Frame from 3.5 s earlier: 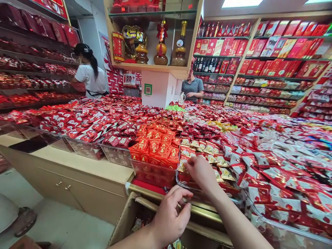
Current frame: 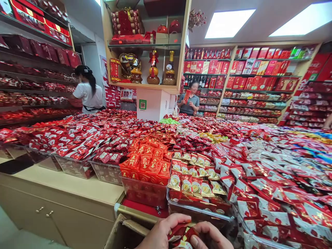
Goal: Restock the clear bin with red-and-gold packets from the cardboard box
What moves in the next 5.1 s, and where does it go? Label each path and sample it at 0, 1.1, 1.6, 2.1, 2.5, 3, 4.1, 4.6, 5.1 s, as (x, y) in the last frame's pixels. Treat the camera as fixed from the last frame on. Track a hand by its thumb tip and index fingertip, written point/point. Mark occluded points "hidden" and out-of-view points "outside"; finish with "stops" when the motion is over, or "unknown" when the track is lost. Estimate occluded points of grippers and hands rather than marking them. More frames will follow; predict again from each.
bunch of red-and-gold packets: (181, 237) (180, 234) (173, 214) (175, 218) (174, 216) (176, 221) (179, 228) (185, 212) (188, 219)
red-and-gold packet: hidden hidden (191, 223) (197, 224) (218, 181) (192, 165) (192, 170) stops
left hand: outside/(191, 221) outside/(189, 217) (189, 232)/(182, 206) (189, 227)/(184, 205) (184, 220)/(180, 202) (184, 226)/(184, 209) (186, 236)/(185, 217) (183, 213)/(179, 203) (186, 221)/(180, 200)

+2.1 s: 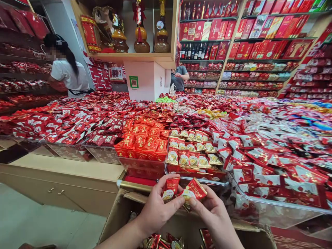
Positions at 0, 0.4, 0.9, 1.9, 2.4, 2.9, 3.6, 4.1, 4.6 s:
bunch of red-and-gold packets: (170, 189) (170, 188) (171, 191) (175, 196) (181, 183) (183, 189) (184, 195) (182, 193) (180, 189)
red-and-gold packet: (192, 192) (214, 153) (188, 141) (187, 145) stops
left hand: (184, 196)/(179, 177) (179, 190)/(176, 175) (180, 195)/(179, 180) (182, 203)/(180, 187) (179, 185)/(175, 176) (181, 191)/(176, 174) (187, 204)/(186, 193) (183, 196)/(180, 182) (180, 190)/(174, 172)
right hand: (192, 197)/(191, 188) (208, 158)/(214, 147) (186, 142)/(188, 139) unknown

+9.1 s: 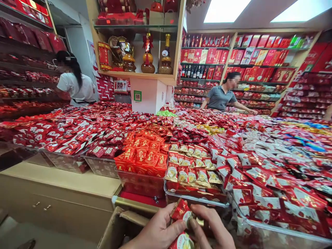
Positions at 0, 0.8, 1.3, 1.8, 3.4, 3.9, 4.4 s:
bunch of red-and-gold packets: (183, 225) (184, 230) (186, 224) hidden (183, 237) (181, 202) (182, 205)
red-and-gold packet: hidden hidden hidden hidden (189, 207) (190, 152) (182, 152)
left hand: (187, 221)/(192, 207) (185, 215)/(182, 196) (186, 221)/(186, 203) unknown

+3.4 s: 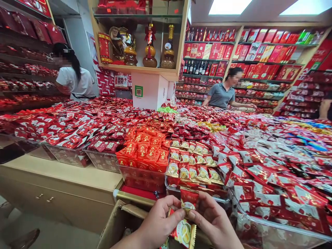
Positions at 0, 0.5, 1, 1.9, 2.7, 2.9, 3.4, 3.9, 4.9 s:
bunch of red-and-gold packets: (183, 230) (183, 199) (185, 201) (182, 222) (184, 225) (184, 225) (183, 212) (183, 211) (203, 168)
red-and-gold packet: (189, 202) (191, 148) (183, 149) (184, 157) stops
red-and-gold packet: hidden hidden hidden (186, 190) (195, 157) stops
left hand: (187, 210)/(188, 211) (182, 205)/(183, 207) (182, 206)/(184, 207) (179, 200)/(179, 200) (184, 211)/(184, 211) (186, 214)/(184, 210) (184, 209)/(180, 191) (185, 206)/(179, 195) (185, 208)/(183, 206)
right hand: (191, 209)/(192, 194) (191, 147)/(188, 148) (184, 147)/(183, 144) (190, 190)/(198, 189) (196, 155)/(196, 155) (197, 154)/(198, 156) (189, 213)/(189, 214) (194, 212)/(193, 213) (202, 158)/(204, 160)

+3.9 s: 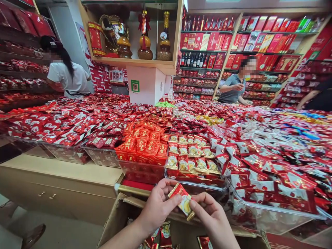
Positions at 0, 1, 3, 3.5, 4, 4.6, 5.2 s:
bunch of red-and-gold packets: (183, 201) (201, 160) (202, 165) stops
bunch of red-and-gold packets: hidden hidden hidden hidden (199, 234) (188, 198) (187, 200)
left hand: (184, 195)/(179, 186) (184, 198)/(182, 196) (231, 213)/(240, 208) (206, 241)/outside (184, 201)/(199, 193) (193, 196)/(191, 196) (195, 200)/(197, 202)
right hand: (192, 201)/(192, 202) (200, 150)/(202, 152) unknown

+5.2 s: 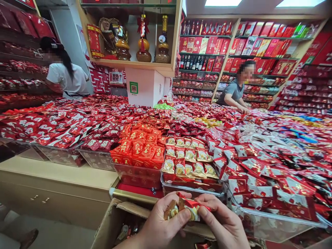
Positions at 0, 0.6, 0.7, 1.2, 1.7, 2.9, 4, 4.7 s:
bunch of red-and-gold packets: (183, 207) (175, 207) (175, 211) (175, 212) (169, 204) (165, 198) (170, 197) (171, 198)
red-and-gold packet: hidden (192, 222) (190, 228) (192, 221) (190, 205) (185, 143) (188, 144) (188, 144)
left hand: (191, 209)/(192, 210) (188, 206)/(190, 210) (192, 213)/(191, 217) (193, 214)/(189, 218) (183, 199)/(186, 210) (172, 192)/(174, 200) (178, 190)/(175, 191) (181, 194)/(177, 200)
right hand: (200, 209)/(197, 211) (199, 205)/(197, 212) (195, 210)/(198, 221) (200, 201)/(200, 211) (200, 203)/(198, 199) (186, 140)/(188, 142) (188, 193)/(187, 193) (186, 199)/(181, 196)

